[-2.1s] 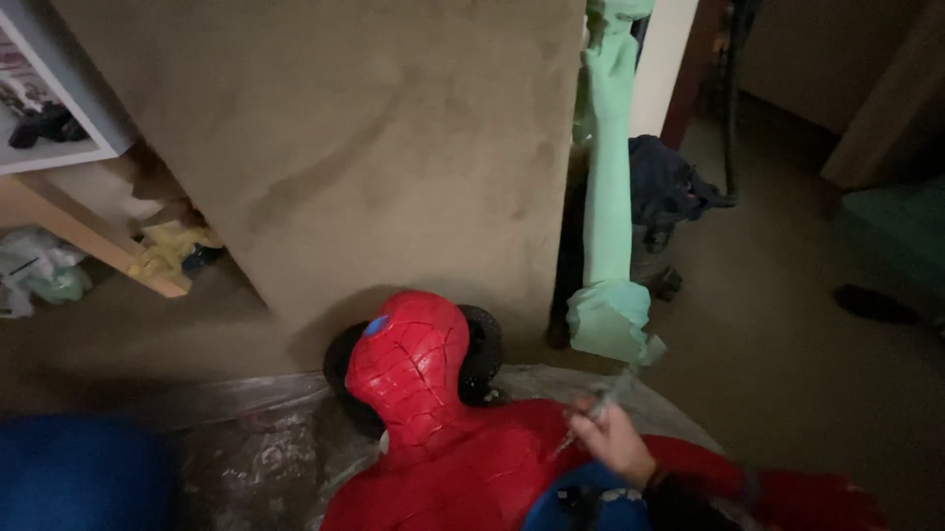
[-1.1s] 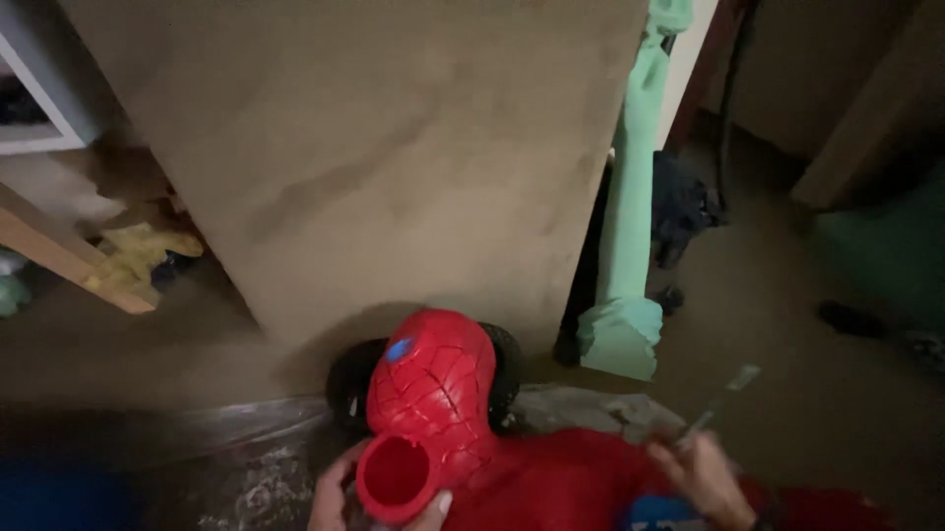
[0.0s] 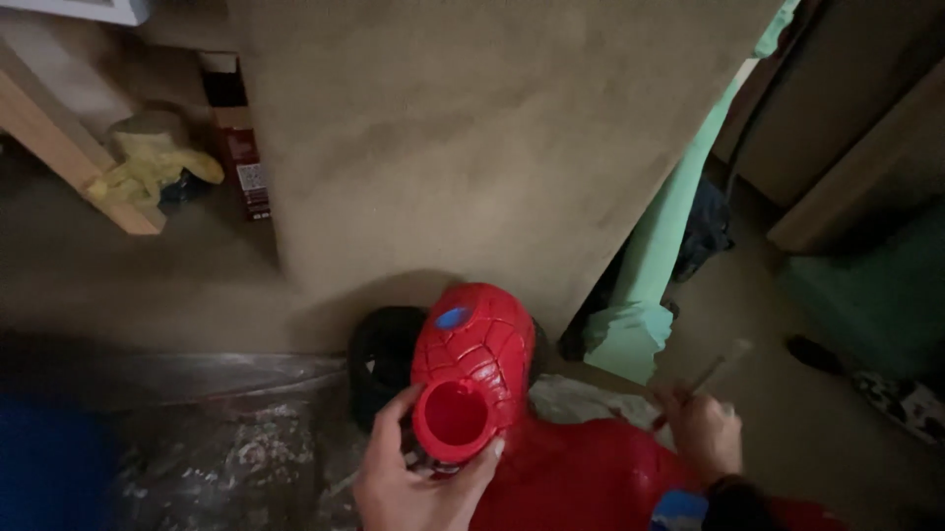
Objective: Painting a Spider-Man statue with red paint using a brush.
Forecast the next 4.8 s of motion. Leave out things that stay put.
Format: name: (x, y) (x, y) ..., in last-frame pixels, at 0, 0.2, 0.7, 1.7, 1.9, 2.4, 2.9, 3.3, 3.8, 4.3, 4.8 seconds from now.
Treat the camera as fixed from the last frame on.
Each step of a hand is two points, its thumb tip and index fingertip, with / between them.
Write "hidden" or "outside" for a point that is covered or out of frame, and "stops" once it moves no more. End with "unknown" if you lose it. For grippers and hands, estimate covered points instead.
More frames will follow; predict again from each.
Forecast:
open jar of red paint: (452, 423) (456, 427) (447, 433) (456, 408) (455, 397) (458, 392) (462, 391) (461, 389) (460, 386) (457, 380) (450, 377)
pale green paintbrush: (698, 385) (598, 398) (606, 387) (625, 362) (554, 364) (603, 365) (617, 390) (608, 379) (619, 378) (607, 360) (596, 355)
left hand: (490, 436)/(419, 379) (494, 438)/(423, 379) (482, 454)/(426, 399) (487, 428)/(433, 381) (493, 417)/(439, 372) (497, 416)/(440, 369) (501, 412)/(442, 363) (498, 409)/(440, 361) (498, 407)/(441, 359) (495, 400)/(436, 354) (486, 394)/(427, 351)
right hand: (651, 398)/(646, 395) (603, 405)/(615, 410) (605, 407)/(602, 400) (592, 378)/(609, 386) (551, 388)/(574, 390) (574, 387)/(607, 398) (563, 412)/(576, 416) (546, 411)/(560, 414) (557, 402)/(565, 413) (565, 386)/(576, 394) (559, 378)/(575, 384)

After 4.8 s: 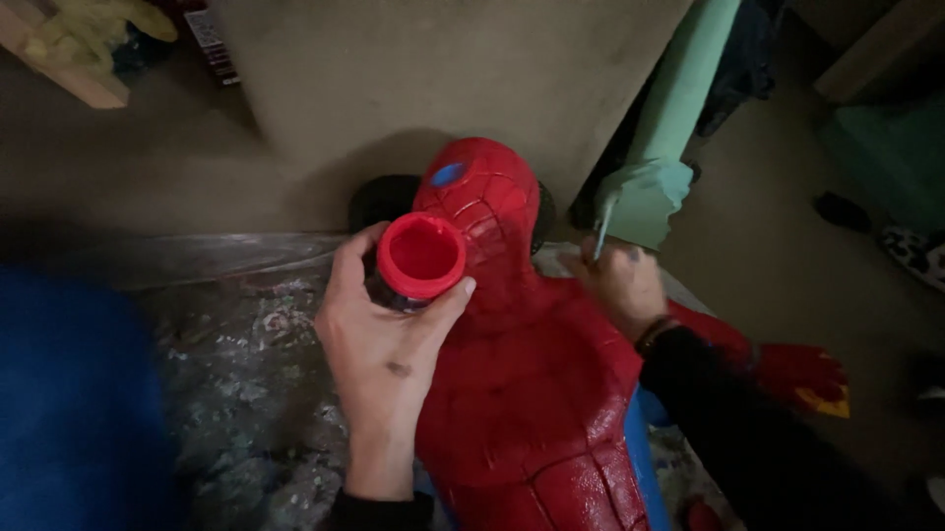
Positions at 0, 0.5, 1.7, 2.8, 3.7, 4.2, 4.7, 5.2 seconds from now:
open jar of red paint: (421, 260) (417, 254) (399, 242) (399, 227) (399, 236) (357, 242) (332, 260) (281, 272)
pale green paintbrush: (601, 239) (550, 288) (563, 235) (519, 255) (548, 331) (505, 312) (523, 297) (467, 334)
left hand: (466, 280)/(391, 227) (468, 271)/(390, 221) (449, 256)/(362, 210) (449, 247)/(358, 200) (452, 248)/(364, 203) (415, 253)/(322, 214) (390, 266)/(298, 233) (347, 268)/(244, 247)
right hand: (556, 264)/(575, 271) (499, 309)/(523, 297) (507, 315)/(515, 298) (511, 309)/(515, 294) (508, 297)/(491, 281) (481, 270)/(461, 254) (490, 282)/(482, 270) (467, 307)/(457, 296)

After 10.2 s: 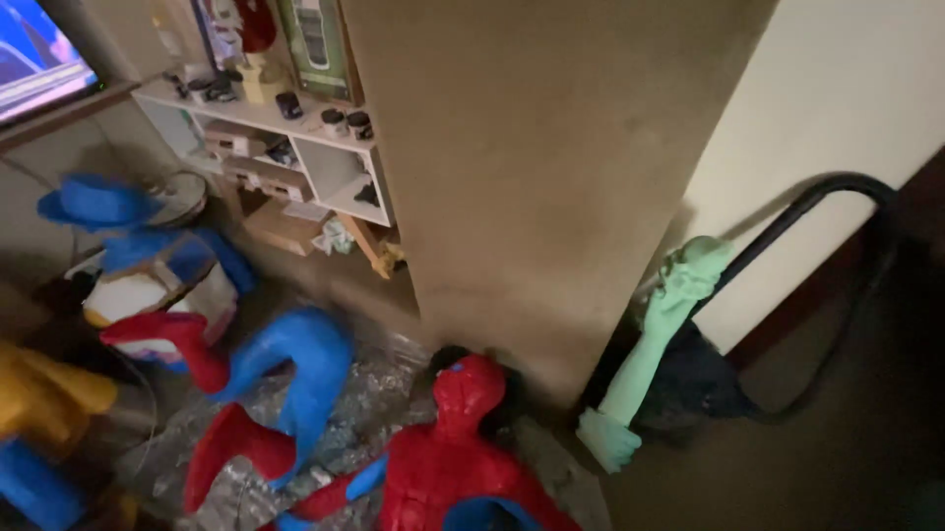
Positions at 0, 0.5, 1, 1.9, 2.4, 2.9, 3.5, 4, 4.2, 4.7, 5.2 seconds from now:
open jar of red paint: hidden hidden outside outside outside (500, 486) (492, 496) (507, 490) (503, 489) (507, 496) (511, 523)
pale green paintbrush: hidden hidden hidden (672, 442) (602, 429) (530, 416) (518, 456) (523, 477) (531, 429) (500, 424) (492, 421)

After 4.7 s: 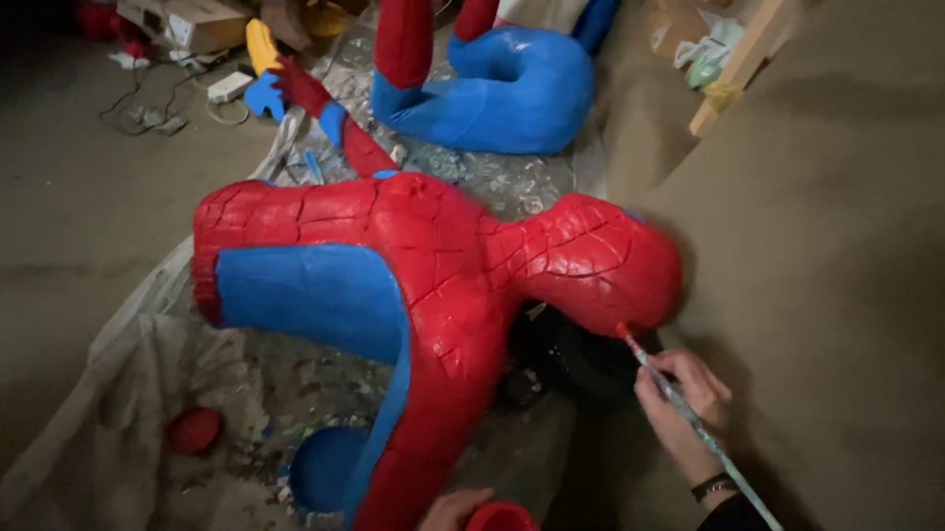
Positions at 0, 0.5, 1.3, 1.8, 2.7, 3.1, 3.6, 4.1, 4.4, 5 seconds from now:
open jar of red paint: (501, 519) outside outside outside outside outside outside outside stops
pale green paintbrush: (697, 426) (686, 404) (627, 406) (654, 389) (686, 375) (605, 351) (599, 354) (609, 336) (595, 357) (590, 347)
left hand: (482, 521)/(486, 494) outside/(444, 502) outside/(457, 502) outside/(468, 495) outside/(481, 496) outside/(482, 493) outside/(483, 497) outside/(483, 502) outside/(475, 499) outside/(473, 499)
right hand: (643, 369)/(655, 364) (640, 354)/(655, 353) (596, 348)/(604, 348) (618, 333)/(627, 334) (636, 312)/(644, 316) (570, 317)/(579, 313) (561, 315)/(568, 313) (554, 290)/(568, 295) (547, 308)/(562, 315) (545, 310)/(559, 318)

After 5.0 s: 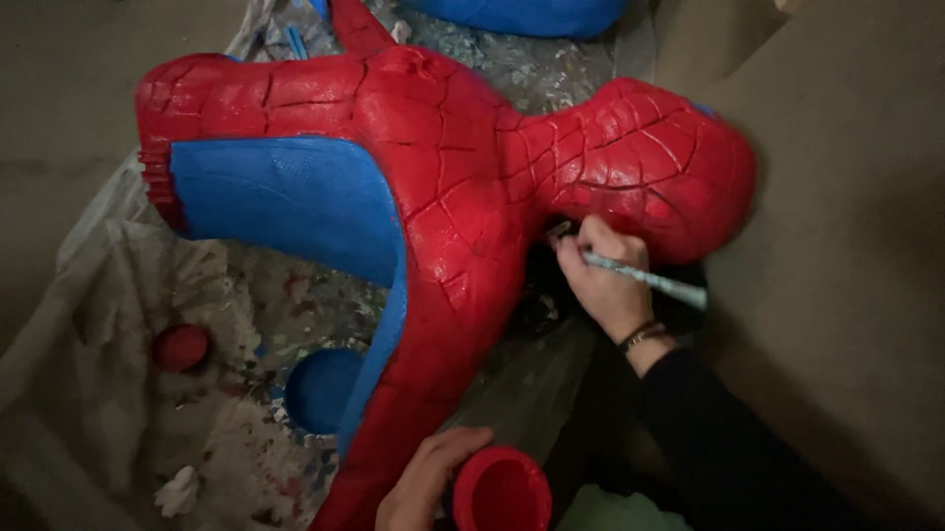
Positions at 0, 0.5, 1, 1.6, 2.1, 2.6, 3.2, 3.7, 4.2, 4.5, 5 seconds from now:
pale green paintbrush: (622, 270) (604, 296) (669, 227) (633, 190) (634, 268) (655, 273) (661, 266) (679, 329) (643, 314) (707, 318) (686, 296)
right hand: (569, 225)/(586, 235) (569, 238)/(587, 254) (592, 178)/(595, 194) (556, 169)/(560, 184) (566, 248)/(585, 249) (582, 253)/(573, 259) (600, 247)/(597, 259) (626, 275)/(637, 279) (613, 266)/(621, 270) (705, 250)/(713, 266) (667, 242)/(679, 238)

